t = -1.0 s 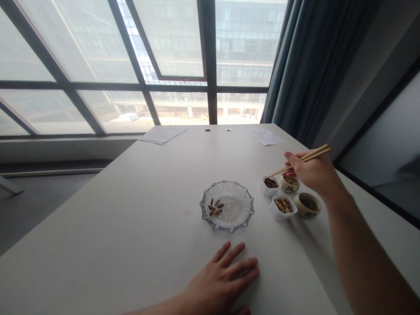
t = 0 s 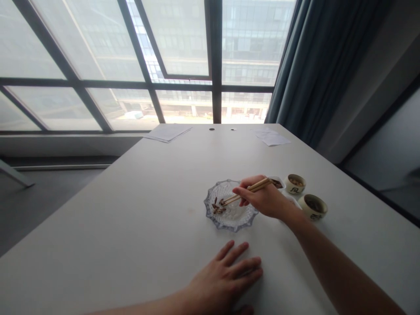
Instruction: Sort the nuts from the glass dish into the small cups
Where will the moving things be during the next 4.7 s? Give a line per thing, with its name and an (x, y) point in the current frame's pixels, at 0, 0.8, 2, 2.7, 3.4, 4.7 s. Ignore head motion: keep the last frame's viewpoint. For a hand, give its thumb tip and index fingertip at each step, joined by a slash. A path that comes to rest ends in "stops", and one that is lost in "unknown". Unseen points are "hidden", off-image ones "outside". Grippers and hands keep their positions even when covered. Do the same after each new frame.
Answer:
pair of wooden chopsticks: (247, 191) (316, 160) (247, 192) (306, 165) (245, 196) (316, 161)
small brown nut: (223, 205) (278, 177) hidden hidden hidden hidden
small brown nut: (222, 211) (222, 211) (224, 209) (276, 180) hidden hidden
small brown nut: (216, 211) (216, 211) (216, 211) (216, 211) (217, 210) (280, 180)
left hand: (252, 314)/(264, 275) (252, 313)/(265, 274) (251, 314)/(264, 274) (242, 308)/(264, 275) (246, 312)/(264, 274) (241, 308)/(264, 274)
right hand: (233, 188)/(243, 200) (296, 153)/(299, 162) (232, 186)/(241, 201) (288, 156)/(291, 167) (229, 194)/(243, 208) (293, 155)/(299, 165)

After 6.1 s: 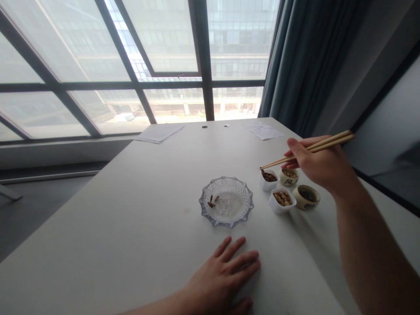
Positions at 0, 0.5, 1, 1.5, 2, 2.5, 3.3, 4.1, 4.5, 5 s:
pair of wooden chopsticks: (308, 151) (296, 154) (239, 187) (250, 177) (301, 156) (254, 176) (240, 184) (303, 150) (240, 189) (254, 178)
small brown nut: (217, 199) (217, 199) (216, 199) (221, 194) (271, 177) hidden hidden hidden hidden hidden
slender dark nut: (211, 199) (211, 199) (211, 199) (211, 199) (211, 199) (211, 199) (214, 197) (268, 173) hidden hidden
small dark brown nut: (211, 204) (211, 204) (211, 204) (211, 204) (211, 204) (211, 204) (211, 204) (211, 204) (210, 205) (221, 194)
left hand: (244, 304)/(262, 268) (242, 304)/(261, 267) (252, 308)/(263, 267) (252, 308)/(263, 267) (246, 306)/(262, 267) (249, 306)/(263, 267) (251, 308)/(262, 267) stops
right hand: (280, 141)/(284, 155) (271, 148)/(275, 158) (224, 186)/(234, 197) (232, 170)/(239, 181) (283, 149)/(288, 160) (236, 166)/(242, 178) (226, 171)/(230, 187) (279, 143)/(284, 153) (223, 182)/(231, 195) (237, 168)/(242, 179)

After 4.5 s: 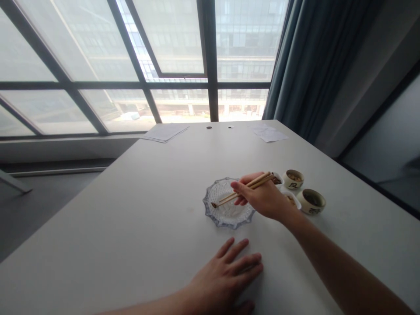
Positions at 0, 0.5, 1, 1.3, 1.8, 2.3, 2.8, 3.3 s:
pair of wooden chopsticks: (245, 190) (259, 179) (309, 159) (293, 163) (238, 192) (303, 161) (314, 158) (289, 167)
small dark brown nut: (215, 205) (226, 195) (276, 177) hidden hidden hidden hidden hidden
thin brown nut: (215, 207) (215, 207) (215, 207) (215, 207) (214, 206) (257, 176) (277, 173) hidden
right hand: (229, 183)/(236, 196) (243, 169)/(247, 180) (289, 151)/(294, 160) (267, 157)/(270, 166) (221, 186)/(227, 200) (277, 151)/(279, 163) (290, 150)/(296, 159) (280, 158)/(265, 163)

